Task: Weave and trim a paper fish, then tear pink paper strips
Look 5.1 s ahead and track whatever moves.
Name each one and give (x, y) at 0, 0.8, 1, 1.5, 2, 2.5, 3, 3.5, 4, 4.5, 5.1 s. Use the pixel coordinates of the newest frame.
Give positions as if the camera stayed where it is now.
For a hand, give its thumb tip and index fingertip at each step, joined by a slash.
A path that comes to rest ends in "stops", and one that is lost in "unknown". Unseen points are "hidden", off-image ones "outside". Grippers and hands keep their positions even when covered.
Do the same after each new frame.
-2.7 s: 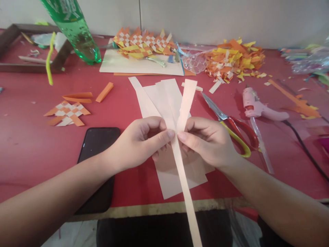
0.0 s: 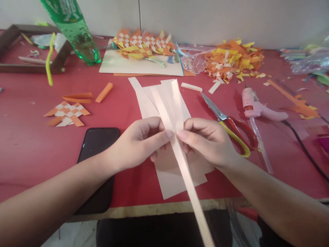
long narrow pink paper strip: (176, 148) (175, 142) (176, 140) (172, 136) (171, 131) (170, 129) (169, 126) (167, 123) (168, 121) (166, 120) (164, 119)
left hand: (174, 132)/(170, 141) (176, 133)/(173, 144) (178, 133)/(175, 148) (175, 132)/(172, 142) (176, 134)/(173, 145) (178, 133)/(177, 149) (178, 134)/(176, 148) (174, 130)/(172, 144) (175, 134)/(170, 149) (178, 135)/(176, 148) (177, 132)/(176, 145)

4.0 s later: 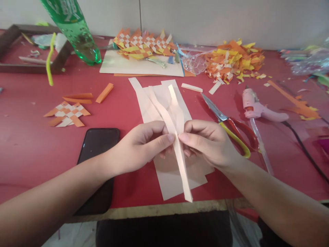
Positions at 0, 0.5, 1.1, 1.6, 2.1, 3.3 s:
long narrow pink paper strip: (168, 121) (166, 120) (164, 119) (166, 120) (163, 117) (168, 121)
long narrow pink paper strip: (179, 114) (183, 112) (184, 112) (177, 113) (182, 110) (188, 121)
left hand: (176, 135)/(171, 150) (179, 136)/(177, 149) (177, 132)/(176, 146) (180, 144)/(179, 153) (184, 151)/(180, 159) (184, 168)/(177, 175)
right hand: (178, 134)/(185, 146) (180, 127)/(187, 139) (181, 129)/(191, 143) (179, 139)/(194, 154) (179, 129)/(189, 145) (208, 117)/(214, 141)

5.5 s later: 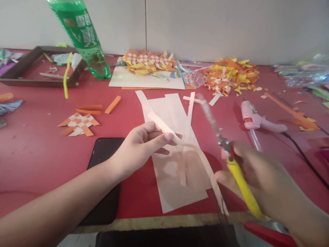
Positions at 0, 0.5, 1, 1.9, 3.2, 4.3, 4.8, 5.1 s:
long narrow pink paper strip: (187, 143) (183, 145) (182, 146) (181, 147) (182, 148) (183, 148) (187, 150) (187, 158)
scissors with yellow and red handles: (227, 151) (206, 155) (205, 156) (205, 155) (203, 154) (204, 152) (226, 133) (228, 132)
left hand: (174, 132)/(171, 139) (173, 132)/(172, 133) (172, 133)/(170, 136) (172, 134)/(170, 136) (171, 132)/(168, 134) (171, 132)/(168, 134) (170, 128)/(164, 133) (168, 128)/(162, 132)
right hand: (215, 165)/(229, 163) (199, 170)/(220, 170) (201, 171)/(225, 171) (200, 167)/(227, 173) (199, 160)/(223, 169) (200, 159)/(227, 171) (216, 148)/(239, 154) (228, 143)/(240, 150)

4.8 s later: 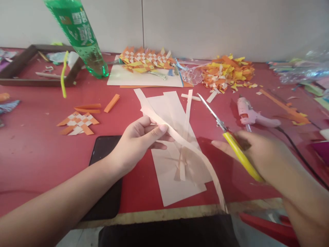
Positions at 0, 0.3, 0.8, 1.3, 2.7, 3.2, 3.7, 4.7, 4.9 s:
long narrow pink paper strip: (186, 144) (186, 151) (187, 145) (201, 126) (197, 124) stops
short folded pink paper strip: (211, 97) (211, 97) (211, 97) (211, 97) hidden (207, 97) (207, 97) (219, 75) (199, 79)
left hand: (169, 124)/(164, 130) (167, 124)/(162, 129) (169, 125)/(164, 127) (164, 130)/(168, 124) (171, 150)/(175, 143) (168, 151)/(175, 144) (168, 151)/(175, 144) (169, 149)/(175, 143) (166, 133)/(166, 126)
right hand: (214, 143)/(236, 149) (225, 139)/(236, 145) (190, 146)/(188, 139) (193, 112)/(192, 112) (208, 97)/(208, 101) (208, 101)/(208, 103) (207, 99)/(208, 101) (215, 80)/(212, 83) (194, 82)/(195, 86)

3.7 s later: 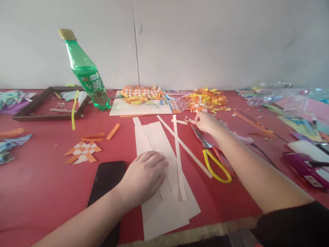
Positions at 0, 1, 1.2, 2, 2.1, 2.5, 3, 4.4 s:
short folded pink paper strip: (192, 121) (197, 106) (180, 114) (164, 151) (165, 152) (162, 153) (156, 157) (165, 159)
short folded pink paper strip: (179, 121) (179, 121) (179, 121) (179, 121) (179, 121) (179, 121) hidden (154, 165)
left hand: (163, 173)/(169, 165) (163, 171)/(169, 164) (160, 156)/(160, 150) (152, 145)/(153, 149) (153, 145)/(154, 149) (151, 143)/(150, 149) (151, 145)/(152, 145) (158, 147)/(155, 153)
right hand: (194, 122)/(195, 124) (196, 109)/(194, 110) (178, 113)/(180, 115) (162, 137)/(156, 135) (157, 150)/(150, 140) (179, 119)/(175, 119) unknown

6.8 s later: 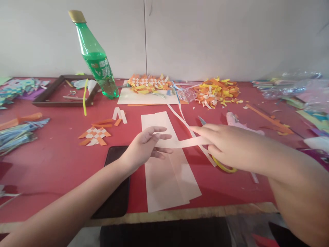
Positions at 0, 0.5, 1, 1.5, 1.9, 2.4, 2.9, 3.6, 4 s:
wide pink paper strip: (182, 143) (179, 147) (187, 145) (192, 138) (195, 141) (201, 152) (200, 144) (189, 135) (193, 141)
left hand: (161, 133)/(165, 130) (166, 144)/(163, 134) (166, 145)/(163, 135) (162, 146)/(165, 143) (165, 151)/(170, 148) (168, 155)/(167, 142) (169, 156)/(170, 148) (167, 146)/(167, 142) (172, 155)/(172, 140)
right hand: (208, 143)/(189, 132) (187, 150)/(177, 134) (177, 150)/(173, 150) (177, 144)/(176, 144) (172, 153)/(170, 151) (174, 150)/(172, 153) (177, 150)/(172, 151) (173, 158)/(173, 160) (174, 151)/(172, 150)

